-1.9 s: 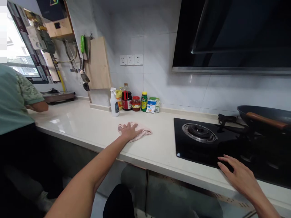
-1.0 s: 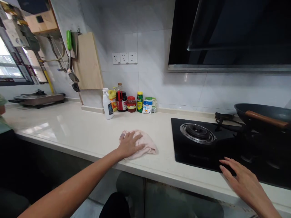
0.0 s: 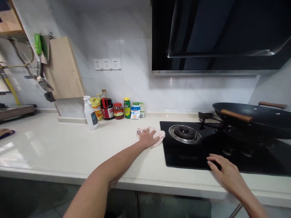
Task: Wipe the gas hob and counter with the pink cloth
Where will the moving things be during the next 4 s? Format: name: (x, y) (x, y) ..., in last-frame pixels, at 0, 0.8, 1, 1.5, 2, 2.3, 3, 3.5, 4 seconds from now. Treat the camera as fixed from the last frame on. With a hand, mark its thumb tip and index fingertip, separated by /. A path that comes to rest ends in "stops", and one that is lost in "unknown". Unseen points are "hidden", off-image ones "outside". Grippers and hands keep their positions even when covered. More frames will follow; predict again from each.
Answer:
pink cloth: (151, 137) (125, 158) (138, 165) (160, 168) (132, 170) (155, 174) (167, 178) (157, 178) (199, 175)
left hand: (160, 137)/(155, 131) (128, 159)/(130, 148) (142, 167)/(143, 154) (166, 175)/(164, 157) (130, 176)/(129, 160) (155, 182)/(154, 167) (165, 188)/(170, 174) (155, 185)/(157, 170) (205, 187)/(206, 174)
right hand: (209, 161)/(207, 160) (209, 161)/(205, 158) (209, 160)/(205, 157) (208, 159)/(205, 157) (209, 161)/(205, 157) (209, 161)/(205, 157) (209, 162)/(206, 157) (209, 162)/(205, 158) (234, 192)/(223, 180)

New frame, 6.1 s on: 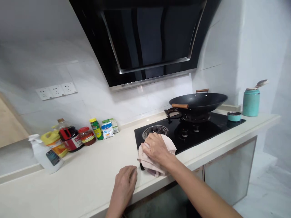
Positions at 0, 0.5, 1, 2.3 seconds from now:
pink cloth: (156, 154) (163, 159) (163, 157) (135, 165)
small teal cup: (234, 116) (234, 116) (234, 116) (227, 118)
left hand: (135, 171)/(137, 168) (146, 163)/(144, 154) (162, 161)/(161, 154) (131, 165)/(128, 164)
right hand: (144, 144)/(147, 146) (158, 158)/(153, 150) (225, 120)/(233, 119) (221, 120)/(230, 114)

